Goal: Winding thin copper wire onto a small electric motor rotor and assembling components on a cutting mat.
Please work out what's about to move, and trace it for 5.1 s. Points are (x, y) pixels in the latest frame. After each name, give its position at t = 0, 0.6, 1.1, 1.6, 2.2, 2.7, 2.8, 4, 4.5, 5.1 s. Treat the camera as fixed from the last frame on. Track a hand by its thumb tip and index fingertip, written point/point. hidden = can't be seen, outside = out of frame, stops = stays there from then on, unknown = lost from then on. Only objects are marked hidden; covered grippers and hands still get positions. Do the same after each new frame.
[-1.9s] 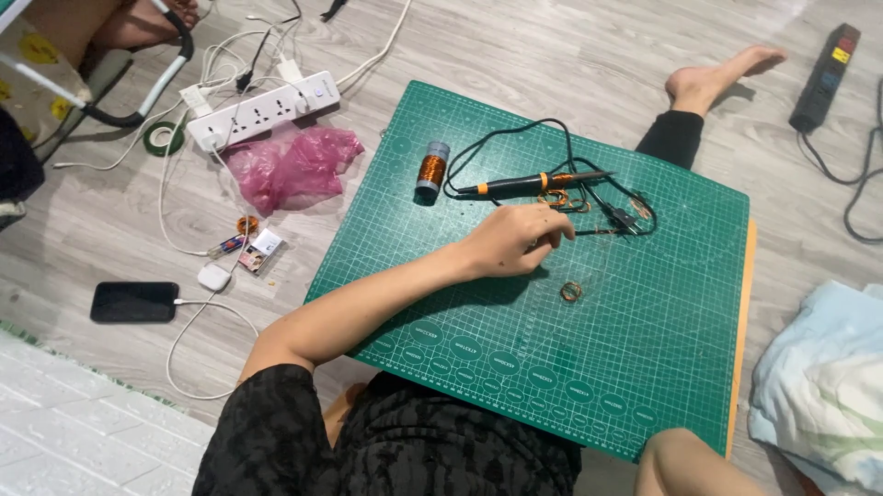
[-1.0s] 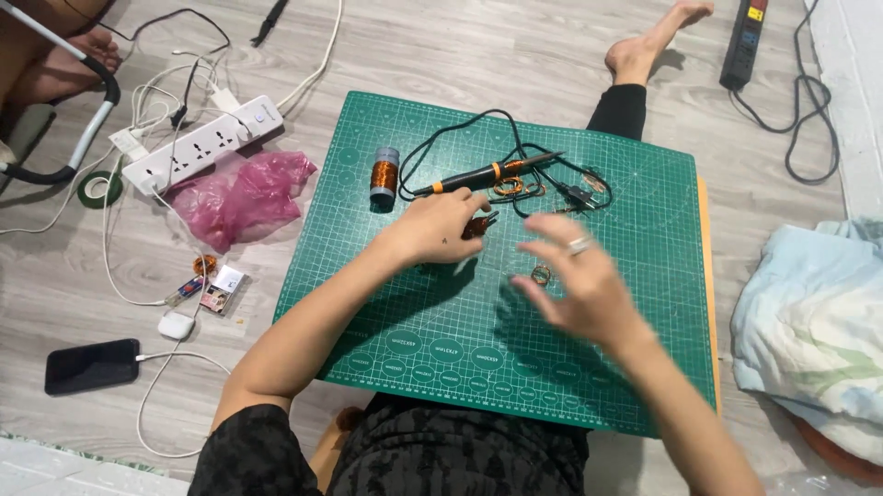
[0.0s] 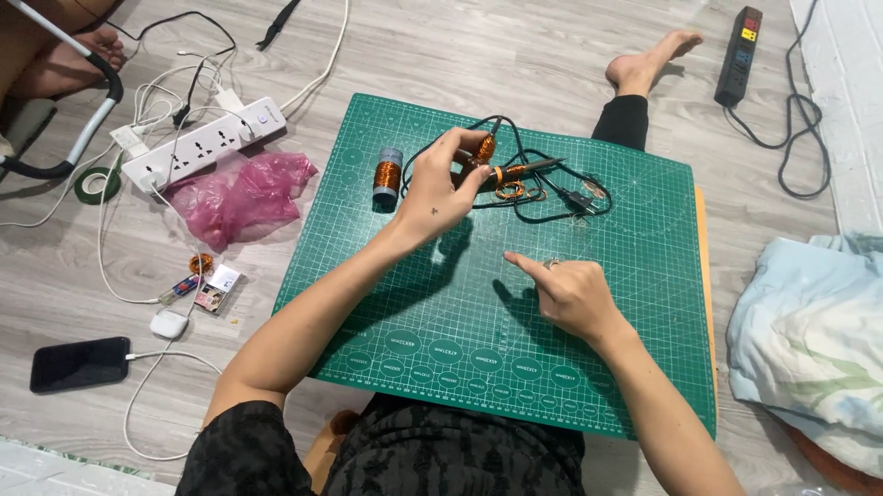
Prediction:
small motor rotor with copper windings: (477, 156) (475, 190) (506, 213) (530, 242) (522, 233) (530, 270) (529, 273) (515, 226) (525, 276) (517, 232)
left hand: (489, 166)/(488, 135) (491, 170)/(499, 156) (521, 216)/(527, 199) (546, 248)/(556, 229) (542, 239)/(553, 220) (545, 278)/(556, 269) (542, 283)/(552, 276) (537, 241)/(534, 213) (532, 291)/(540, 261) (531, 244)/(528, 221)
right hand: (543, 262)/(512, 256) (569, 245)/(542, 230) (506, 306)/(521, 235) (538, 259)/(537, 249) (544, 255)/(537, 247) (556, 255)/(545, 250) (559, 253)/(547, 248) (545, 248)/(536, 249) (550, 247)/(549, 250) (543, 249)/(543, 254)

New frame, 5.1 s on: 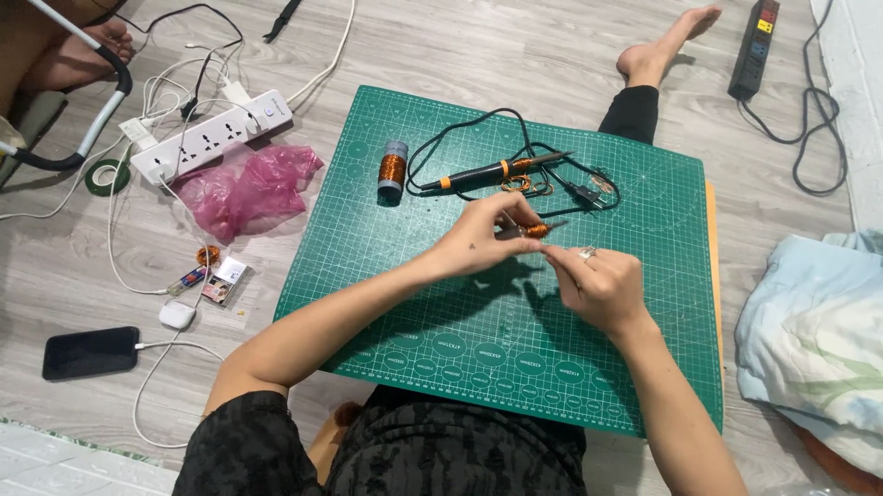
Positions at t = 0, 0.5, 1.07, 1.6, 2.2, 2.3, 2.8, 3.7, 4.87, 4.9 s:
small motor rotor with copper windings: (524, 231) (538, 257) (525, 264) (532, 237) (521, 267) (514, 263) (519, 253) stops
small loose coil of thin copper wire: hidden hidden hidden hidden hidden hidden hidden (596, 207) (542, 257) (542, 257)
left hand: (538, 244)/(535, 221) (546, 267)/(549, 252) (527, 273)/(540, 243) (542, 242)/(546, 232) (505, 274)/(516, 267) (498, 274)/(508, 269) (553, 260)/(560, 226) (551, 239)/(557, 231) (548, 223)/(545, 216) (547, 221)/(543, 215)
right hand: (550, 249)/(550, 254) (563, 262)/(539, 260) (549, 246)/(554, 257) (550, 254)/(543, 262) (569, 235)/(574, 240) (575, 230)/(579, 235) (569, 233)/(572, 238) (642, 211)/(651, 213) (552, 244)/(652, 182) (550, 244)/(651, 181)

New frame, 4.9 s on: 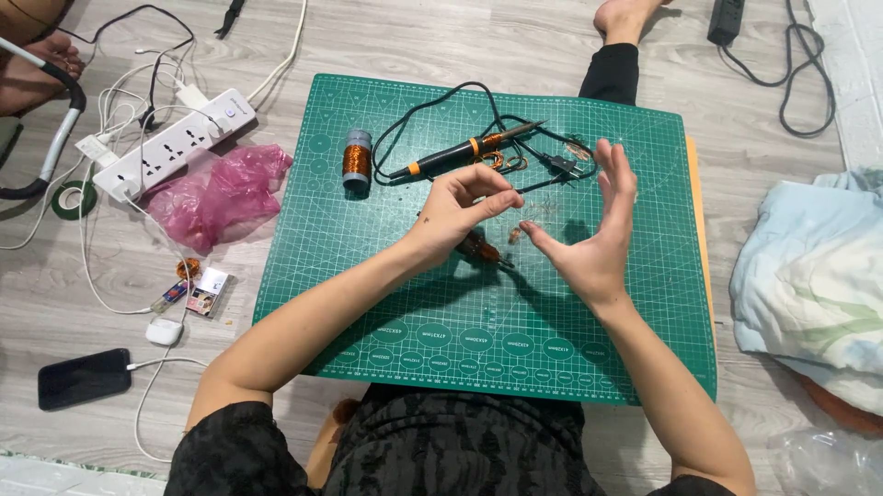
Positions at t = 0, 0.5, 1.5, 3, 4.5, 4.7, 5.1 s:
small loose coil of thin copper wire: (516, 234) (518, 227) (557, 212) hidden (510, 290) (514, 298) (529, 295)
left hand: (516, 196)/(513, 190) (500, 178)/(501, 175) (515, 200)/(512, 193) (520, 216)/(521, 205) (516, 207)/(531, 207) (512, 208)/(535, 209) (501, 225)/(530, 218)
right hand: (525, 219)/(620, 142) (508, 236)/(545, 166) (583, 198)/(564, 197) (558, 211)/(548, 217) (531, 241)/(521, 250) (526, 253)/(517, 260) (547, 245)/(539, 248)

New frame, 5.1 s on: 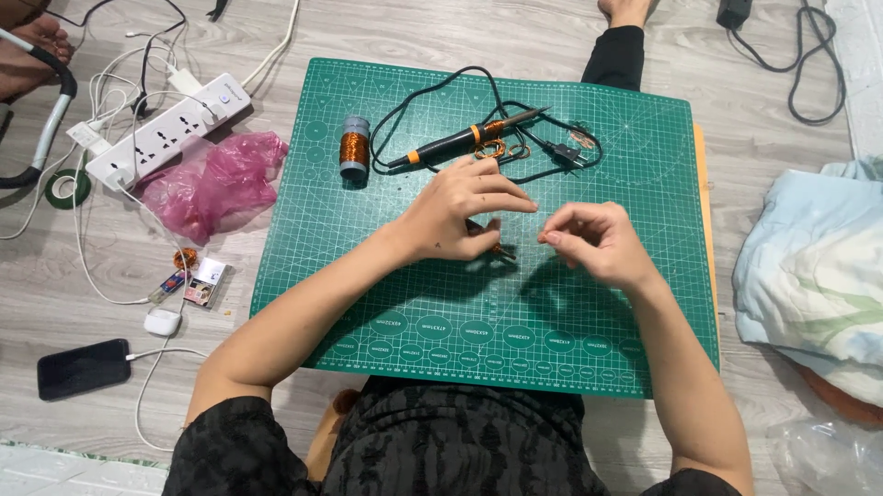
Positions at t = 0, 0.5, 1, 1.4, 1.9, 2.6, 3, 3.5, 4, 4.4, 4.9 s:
small loose coil of thin copper wire: (531, 288) (540, 244) (562, 232) (530, 265) (536, 263) (542, 261) (572, 264) (611, 259) (570, 229) (603, 192) (566, 229)
left hand: (503, 217)/(533, 209) (515, 201)/(534, 197) (520, 206)/(535, 197) (518, 200)/(531, 176) (507, 182)/(523, 156) (504, 186)/(515, 184) (512, 200)/(522, 202) (512, 210)/(523, 208) stops
right hand: (550, 237)/(542, 240) (562, 217)/(541, 229) (517, 225)/(529, 204) (539, 214)/(527, 189) (555, 240)/(527, 272) (556, 237)/(534, 244) (655, 166)/(609, 178) (679, 166)/(662, 178) (767, 150)/(755, 167) (802, 158)/(809, 144) (776, 140)/(760, 119)

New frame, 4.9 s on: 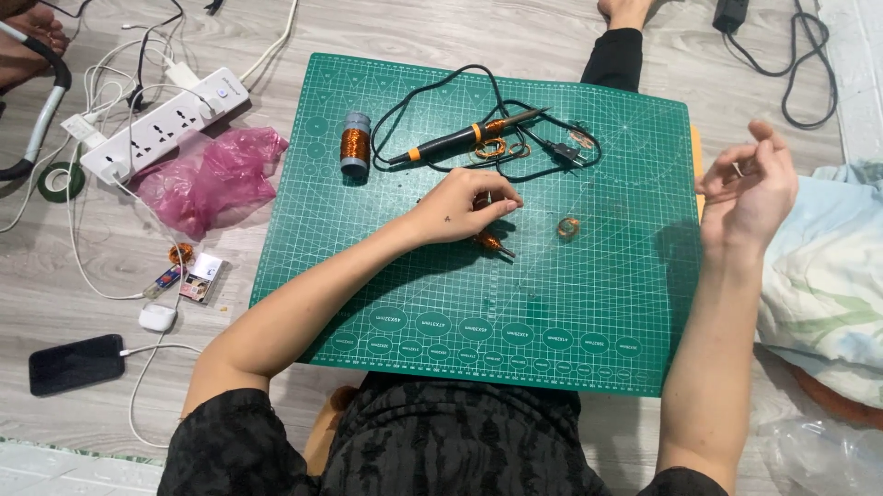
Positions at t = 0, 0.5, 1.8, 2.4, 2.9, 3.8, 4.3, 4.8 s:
small loose coil of thin copper wire: (567, 227) (551, 228) (514, 216) (534, 220) (519, 262) (518, 270) (519, 244) (538, 241)
left hand: (512, 206)/(518, 207) (503, 181)/(510, 188) (502, 169)/(517, 177) (519, 210)/(532, 191) (521, 203)/(532, 198) (516, 209)/(531, 204) (521, 213)/(534, 209) (517, 206)/(526, 205)
right hand: (774, 142)/(760, 121) (619, 250)/(591, 279) (553, 212)/(573, 160) (577, 195)/(587, 186) (551, 216)/(551, 209) (542, 214)/(542, 207) (546, 201)/(547, 194) (545, 198)/(543, 193)

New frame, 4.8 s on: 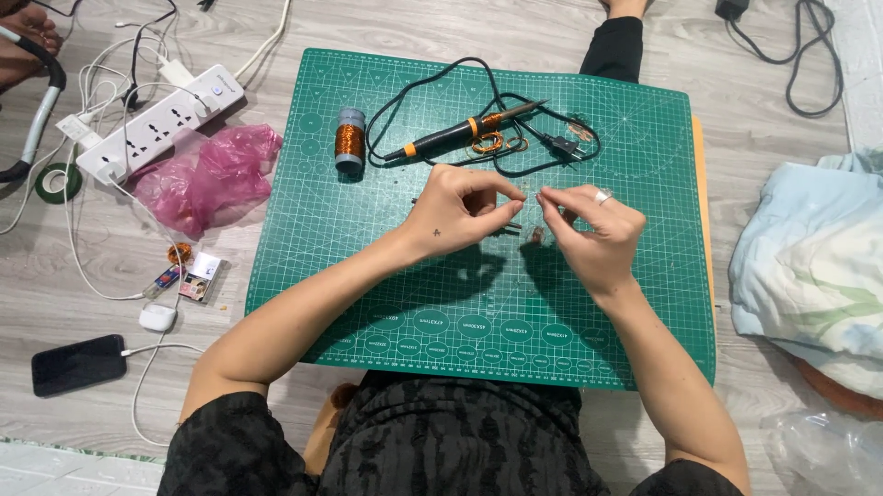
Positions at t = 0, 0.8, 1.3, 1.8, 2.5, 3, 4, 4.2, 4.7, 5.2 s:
small loose coil of thin copper wire: (535, 237) (529, 261) (531, 252) (543, 256) (529, 246) (502, 241) (467, 220) (467, 230) (495, 226) (502, 204)
left hand: (514, 202)/(523, 200) (510, 182)/(525, 142) (515, 193)/(522, 124) (520, 202)/(505, 95) (522, 206)/(478, 85) (527, 219)/(481, 84) (510, 175)/(440, 56) (513, 175)/(444, 58) (498, 177)/(437, 57) (492, 158)/(405, 50)
right hand: (542, 193)/(540, 187) (533, 212)/(528, 196) (534, 216)/(543, 180) (537, 224)/(567, 185) (544, 213)/(547, 194) (550, 204)/(552, 193) (534, 254)/(529, 243) (536, 243)/(530, 235) (582, 187)/(575, 171) (629, 203)/(626, 172)

